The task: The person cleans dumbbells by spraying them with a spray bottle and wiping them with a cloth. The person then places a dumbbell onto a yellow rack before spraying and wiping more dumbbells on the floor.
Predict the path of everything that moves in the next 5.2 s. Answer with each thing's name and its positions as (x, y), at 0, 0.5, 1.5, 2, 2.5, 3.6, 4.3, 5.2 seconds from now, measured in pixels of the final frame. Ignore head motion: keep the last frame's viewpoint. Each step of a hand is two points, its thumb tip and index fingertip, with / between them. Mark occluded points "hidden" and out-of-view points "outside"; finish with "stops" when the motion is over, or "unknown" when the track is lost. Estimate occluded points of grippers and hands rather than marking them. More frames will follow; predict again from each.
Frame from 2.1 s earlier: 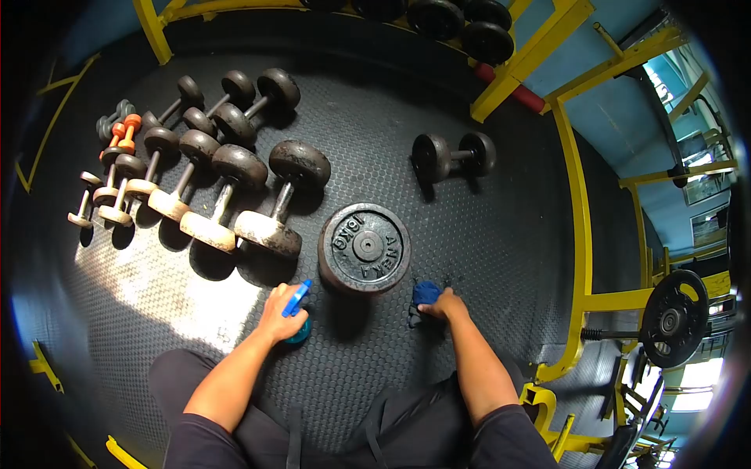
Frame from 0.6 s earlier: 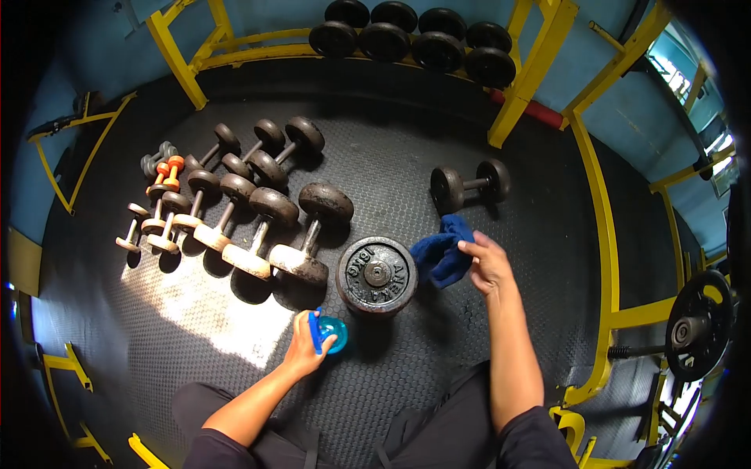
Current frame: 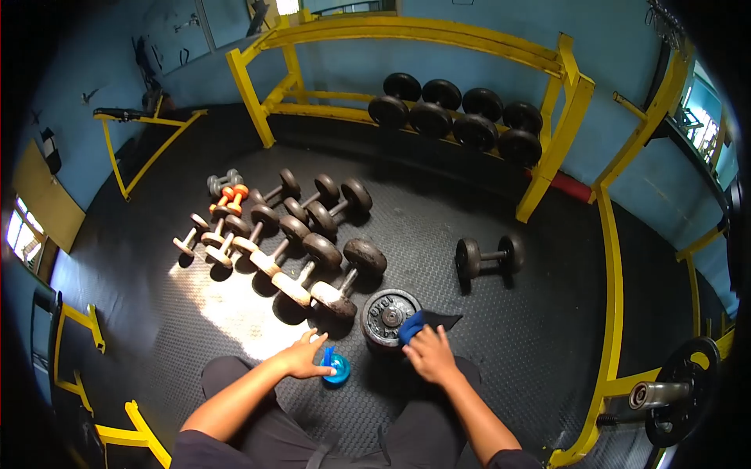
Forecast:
black 16 kg dumbbell: (390, 321) (390, 321) (390, 321) (390, 321) (390, 321) (390, 321) (390, 316) (418, 304)
blue and grey cloth: (420, 325) (386, 302) (404, 311) (410, 299) hidden (352, 310) (393, 329) (447, 286)
left hand: (334, 377)/(323, 334) (336, 297)/(333, 252) (318, 284)/(313, 249) (310, 288)/(307, 257) (314, 285)/(311, 258) (311, 285)/(310, 256) (355, 356)/(362, 329) (399, 320)/(377, 310)
right hand: (409, 351)/(411, 340) (377, 322)/(380, 312) (396, 346)/(403, 326) (360, 295)/(376, 296) (352, 317)/(359, 308) (374, 310)/(366, 305) (389, 348)/(389, 330) (428, 308)/(451, 291)

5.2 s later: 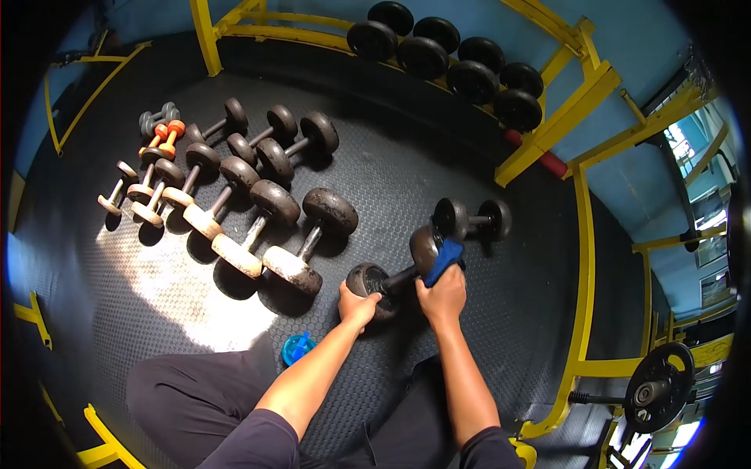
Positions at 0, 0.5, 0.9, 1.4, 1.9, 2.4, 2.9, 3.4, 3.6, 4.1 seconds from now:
black 16 kg dumbbell: (401, 277) (400, 317) (398, 316) (396, 309) (382, 315) (379, 315) (381, 303) (381, 322) stops
blue and grey cloth: (444, 259) (450, 306) (445, 308) (401, 313) (397, 314) (421, 299) (475, 327) (417, 286) (416, 285) (423, 284)
left hand: (378, 296)/(348, 281) (377, 333)/(347, 312) (347, 324)/(340, 325) (346, 320)/(373, 319) (334, 327)/(361, 324) (347, 312)/(354, 311) (360, 297)/(359, 298) (346, 369)/(335, 369) (320, 375)/(282, 373) (316, 347)/(306, 327)
right hand: (420, 285)/(449, 266) (429, 317)/(450, 303) (443, 320)/(444, 311) (350, 319)/(373, 312) (353, 323)/(375, 307) (407, 302)/(401, 299) (487, 307)/(477, 314) (415, 293)/(415, 291) (414, 289)/(414, 287) (425, 287)/(422, 285)

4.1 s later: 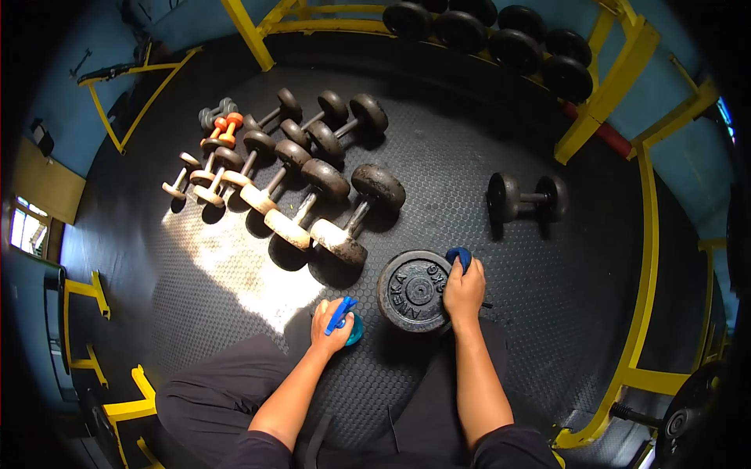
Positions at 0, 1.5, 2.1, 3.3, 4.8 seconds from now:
blue spray bottle: (346, 324) (351, 304) (350, 317) stops
blue and grey cloth: (459, 258) (469, 296) (397, 338) (399, 298) (339, 300)
left hand: (351, 316)/(344, 296) (359, 307)/(345, 278) (343, 337)/(345, 284) (387, 317)/(377, 272) (386, 296)/(385, 287)
right hand: (459, 260)/(458, 259) (483, 296)/(480, 287) (400, 349)/(418, 317) (428, 285)/(460, 275) (418, 301)/(424, 288)

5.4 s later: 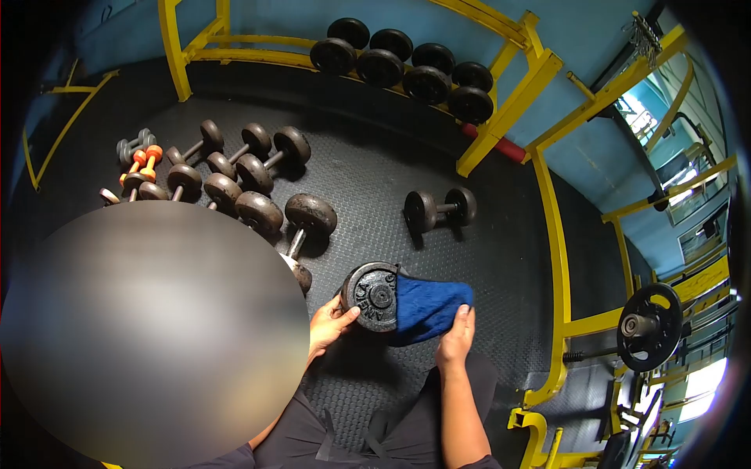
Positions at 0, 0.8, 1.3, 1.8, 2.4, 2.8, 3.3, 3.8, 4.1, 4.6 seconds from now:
black 16 kg dumbbell: (373, 298) (400, 296) (420, 309) (418, 308) (413, 306) (414, 305) (415, 310) stops
blue and grey cloth: (429, 307) (444, 345) (444, 345) (547, 341) (458, 307) (449, 290) (458, 311) (438, 364) (425, 308) (393, 265)
left hand: (360, 311)/(355, 295) (401, 309)/(378, 294) (402, 316)/(382, 300) (404, 304)/(377, 287) (404, 284)/(386, 279) (404, 282)/(383, 275) (407, 279)/(386, 273) (406, 275)/(385, 270) (369, 268)/(384, 272) (368, 267)/(380, 276)
right hand: (468, 307)/(458, 297) (418, 317)/(444, 289) (440, 332)/(462, 325) (529, 330)/(527, 326) (440, 300)/(441, 284) (428, 279)/(428, 291) (433, 331)/(455, 306) (431, 370)/(439, 361) (413, 324)/(424, 307) (388, 265)/(387, 269)

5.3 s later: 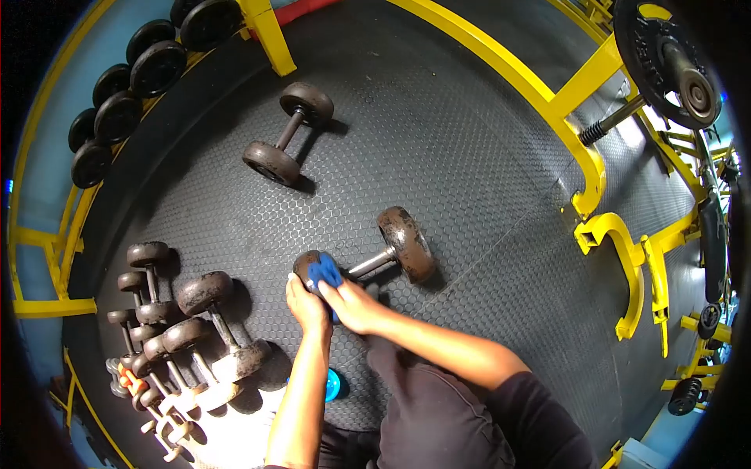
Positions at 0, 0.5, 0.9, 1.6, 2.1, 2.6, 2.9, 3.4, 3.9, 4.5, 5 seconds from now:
black 16 kg dumbbell: (367, 265) (368, 265) (361, 264) (350, 271) (345, 269) (350, 270) (353, 269) (355, 265) (352, 261) (356, 267) (362, 264)
blue and grey cloth: (325, 274) (320, 248) (358, 292) (381, 241) (381, 241) (401, 279) (400, 290) (385, 289) (368, 253) (362, 342) (362, 342)
left hand: (289, 274)/(305, 270) (292, 273)/(303, 267) (290, 267)/(302, 265) (290, 269)/(294, 266) (291, 269)/(292, 266) (291, 264)/(293, 261) (288, 261)/(291, 258) (289, 260)/(291, 258) (289, 260)/(292, 258) (286, 259)/(291, 256) (296, 352)/(301, 342)
right hand: (320, 290)/(320, 271) (305, 252)/(318, 260) (350, 294)/(345, 292) (374, 268)/(355, 242) (374, 238)/(379, 234) (398, 298)/(389, 275) (402, 299)/(392, 279) (378, 305)/(373, 281) (367, 263)/(365, 254) (353, 323)/(352, 301) (352, 286)/(361, 278)

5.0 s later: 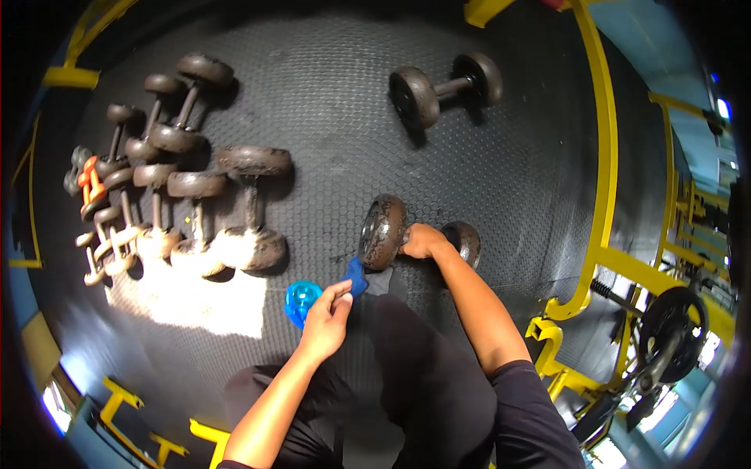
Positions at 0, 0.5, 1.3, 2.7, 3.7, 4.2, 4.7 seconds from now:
black 16 kg dumbbell: (418, 240) (457, 312) hidden outside hidden hidden hidden
left hand: (349, 297)/(349, 284) outside/(213, 467) unknown
right hand: (400, 253)/(405, 246) (445, 329)/(448, 315) unknown

